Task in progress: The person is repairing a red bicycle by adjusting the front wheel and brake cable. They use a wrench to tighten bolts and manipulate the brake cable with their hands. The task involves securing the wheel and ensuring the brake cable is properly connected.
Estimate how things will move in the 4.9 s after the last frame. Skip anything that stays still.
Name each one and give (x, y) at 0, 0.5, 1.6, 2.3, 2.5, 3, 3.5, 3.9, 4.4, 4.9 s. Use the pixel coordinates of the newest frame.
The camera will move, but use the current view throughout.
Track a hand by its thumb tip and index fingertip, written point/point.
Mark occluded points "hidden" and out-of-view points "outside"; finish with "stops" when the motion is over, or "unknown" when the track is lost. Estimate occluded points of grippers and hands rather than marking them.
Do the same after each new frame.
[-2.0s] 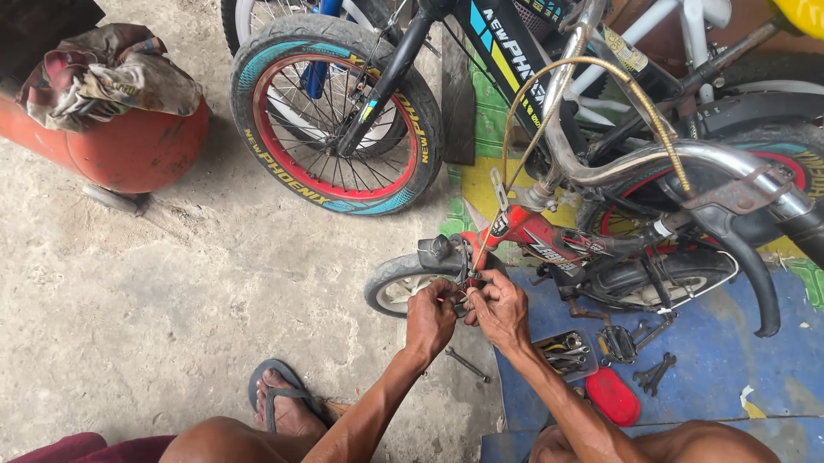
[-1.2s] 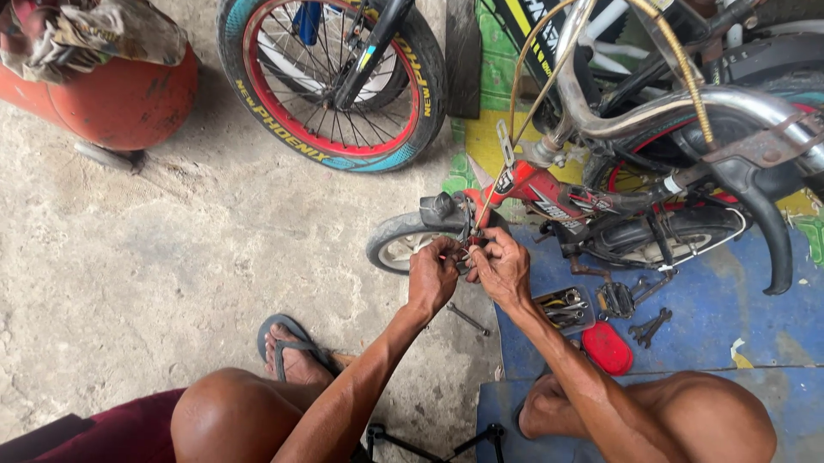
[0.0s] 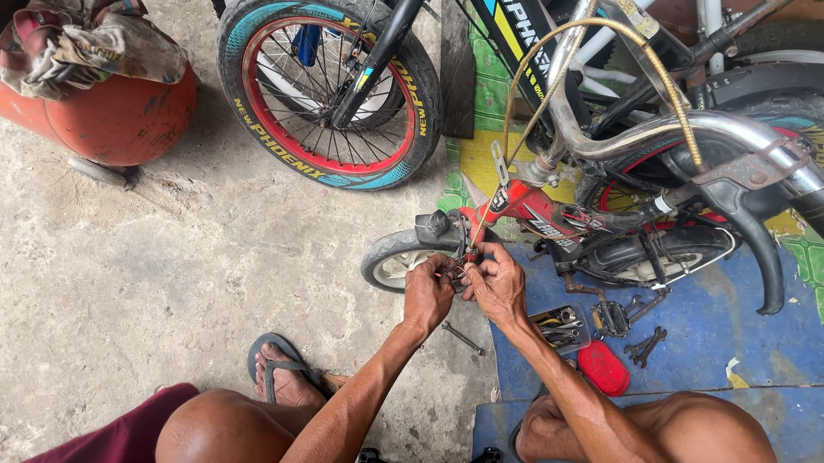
left hand: (447, 271)/(454, 266) (447, 271)/(455, 266) (455, 272)/(462, 267) (461, 276)/(464, 270) (460, 276)/(463, 277) (459, 275)/(462, 278) (459, 276)/(463, 281) (458, 276)/(464, 283) stops
right hand: (469, 266)/(474, 248) (472, 267)/(478, 243) (477, 271)/(478, 260) (469, 273)/(469, 275) (468, 275)/(468, 276) (469, 279)/(469, 276) (468, 276)/(466, 276) stops

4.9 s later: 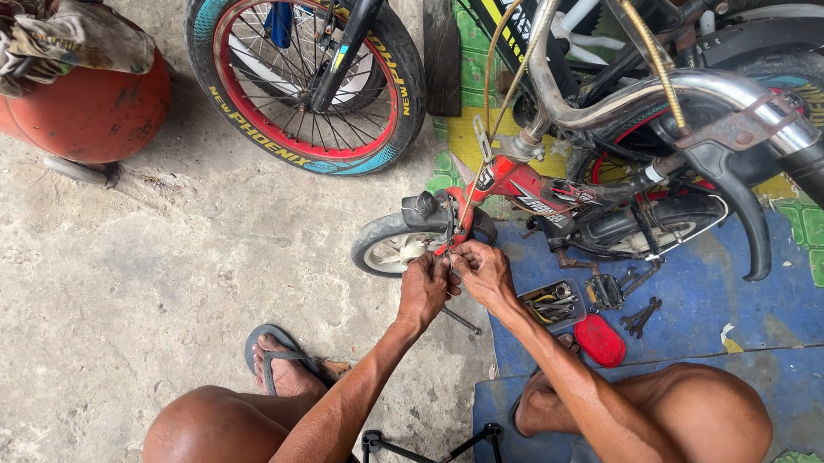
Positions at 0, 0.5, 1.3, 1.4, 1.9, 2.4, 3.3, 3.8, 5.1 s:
left hand: (446, 258)/(451, 270) (448, 259)/(452, 272) (446, 261)/(443, 266) (447, 260)/(444, 264) (444, 261)/(442, 261) (443, 264)/(440, 262) (440, 259)/(442, 259) (442, 258)/(447, 260) (424, 257)/(419, 260)

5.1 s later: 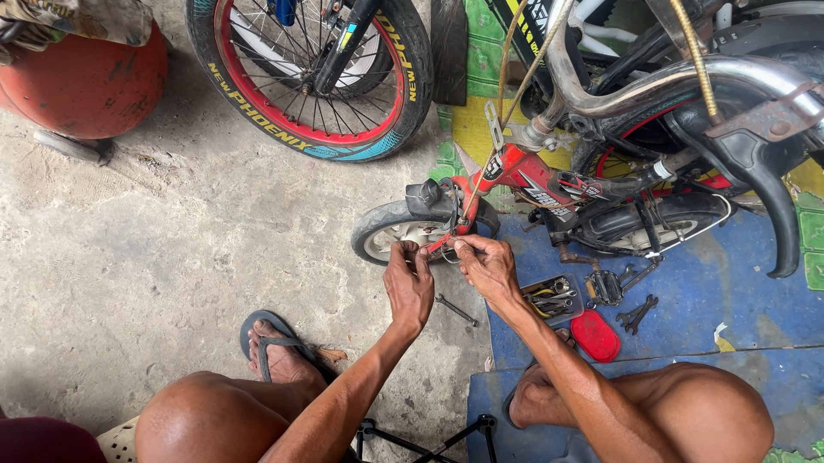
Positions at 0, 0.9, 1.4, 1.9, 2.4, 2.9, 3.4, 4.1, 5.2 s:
small red bicycle: (541, 184) (541, 184) (541, 184) (541, 184) (541, 184) (541, 184) (542, 181) (544, 177) (543, 214)
left hand: (423, 247)/(417, 250) (439, 246)/(440, 246) (439, 247)/(443, 246) (437, 249)/(441, 248) (440, 247)/(442, 249) (439, 249)/(442, 250) (394, 229)/(385, 196) (397, 216)/(388, 183) (407, 242)/(404, 218)
right hand: (456, 245)/(450, 243) (450, 246)/(444, 240) (453, 245)/(451, 240) (455, 244)/(452, 238) (455, 242)/(454, 236) (456, 243)/(456, 235) (479, 243)/(480, 230) (527, 131)/(562, 94) (554, 166)/(560, 152)

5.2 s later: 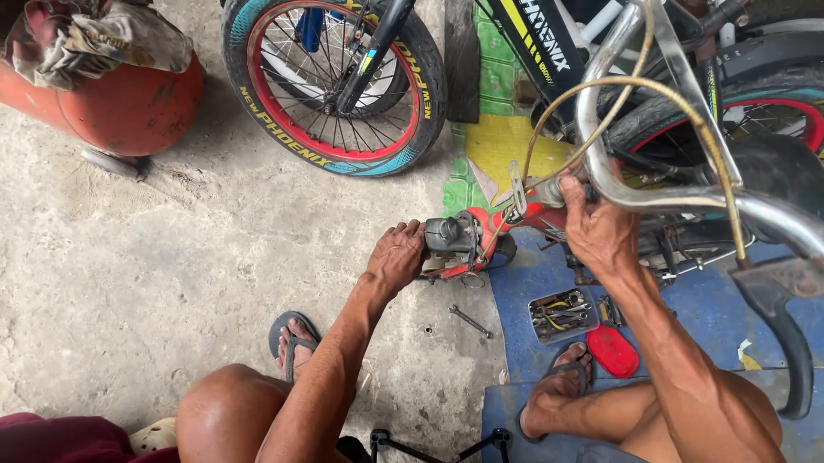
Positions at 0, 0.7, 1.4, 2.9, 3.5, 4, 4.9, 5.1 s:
small red bicycle: (556, 226) (568, 238) (580, 234) (664, 267) (631, 244) (595, 235) (564, 217) (564, 206)
left hand: (423, 254)/(421, 231) (444, 274)/(442, 247) (443, 267)/(440, 246) (487, 278)/(468, 276) (463, 236)/(458, 249) (477, 272)/(473, 213) (452, 243)/(468, 200) (457, 242)/(477, 195)
right hand: (566, 180)/(573, 167) (584, 197)/(586, 196) (603, 200)/(604, 197) (707, 281)/(712, 263) (654, 227)/(659, 223) (598, 196)/(604, 188) (559, 166)/(566, 160) (559, 154)/(569, 145)

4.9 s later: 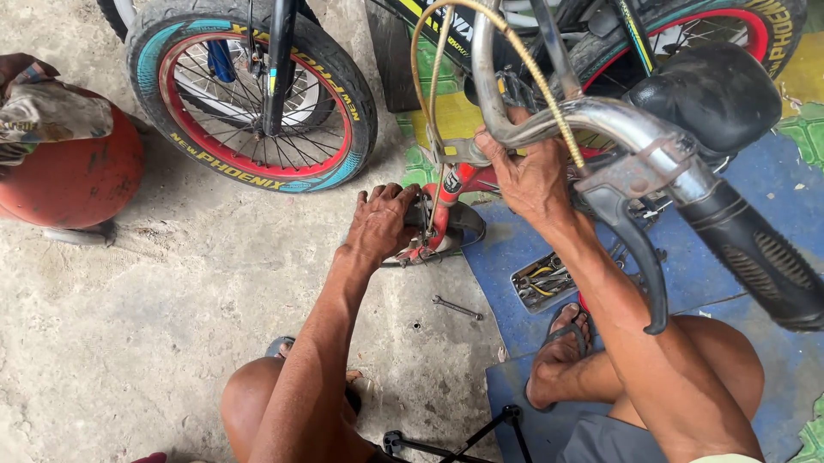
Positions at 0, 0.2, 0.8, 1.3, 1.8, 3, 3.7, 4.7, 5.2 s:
small red bicycle: (509, 184) (506, 173) (503, 161) (500, 158) (500, 155) (503, 154) (500, 159) (490, 155) (509, 155)
left hand: (412, 235)/(417, 188) (416, 233)/(424, 181) (426, 235)/(427, 172) (430, 219)/(426, 173) (419, 206)/(419, 171) (413, 205)/(413, 167) (407, 205)/(403, 178) (410, 204)/(405, 169) (415, 205)/(413, 167)
right hand: (479, 136)/(488, 127) (477, 124)/(487, 112) (472, 101)/(481, 84) (466, 96)/(475, 65) (478, 95)/(474, 70) (590, 252)/(598, 257) (599, 247)/(605, 258) (579, 264)/(582, 261) (556, 256)/(564, 262)

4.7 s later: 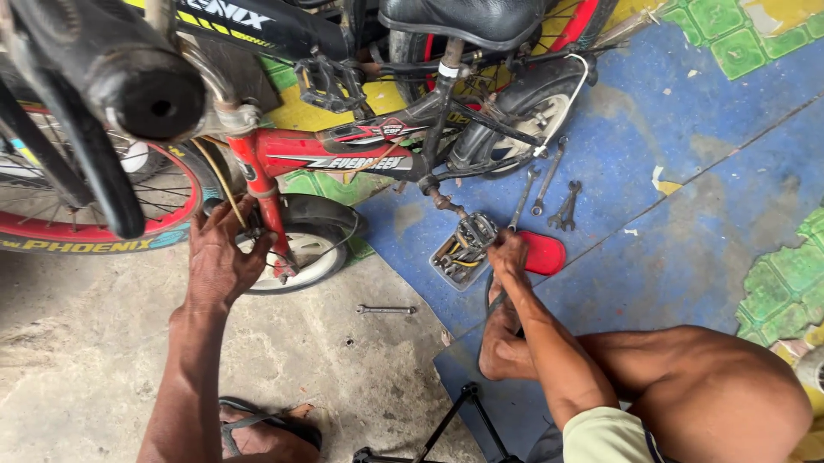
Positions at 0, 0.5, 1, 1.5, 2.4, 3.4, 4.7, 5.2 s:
small red bicycle: (348, 152) (362, 150) (346, 148) (331, 149) (366, 135) (325, 150) stops
silver combination wrench: hidden hidden (498, 254) (327, 292) (322, 279) (316, 284) (314, 287) (324, 283)
left hand: (274, 236)/(253, 199) (277, 237)/(258, 196) (283, 229)/(261, 186) (210, 246)/(214, 244) (289, 284)/(274, 261) (284, 261)/(255, 230) (294, 256)/(261, 252) (294, 256)/(267, 246)
right hand: (490, 228)/(494, 223) (465, 228)/(476, 230) (507, 226)/(498, 229) (324, 294)/(325, 289) (314, 280)/(317, 284) (302, 281)/(313, 293) (297, 283)/(311, 292) (309, 286)/(309, 280)

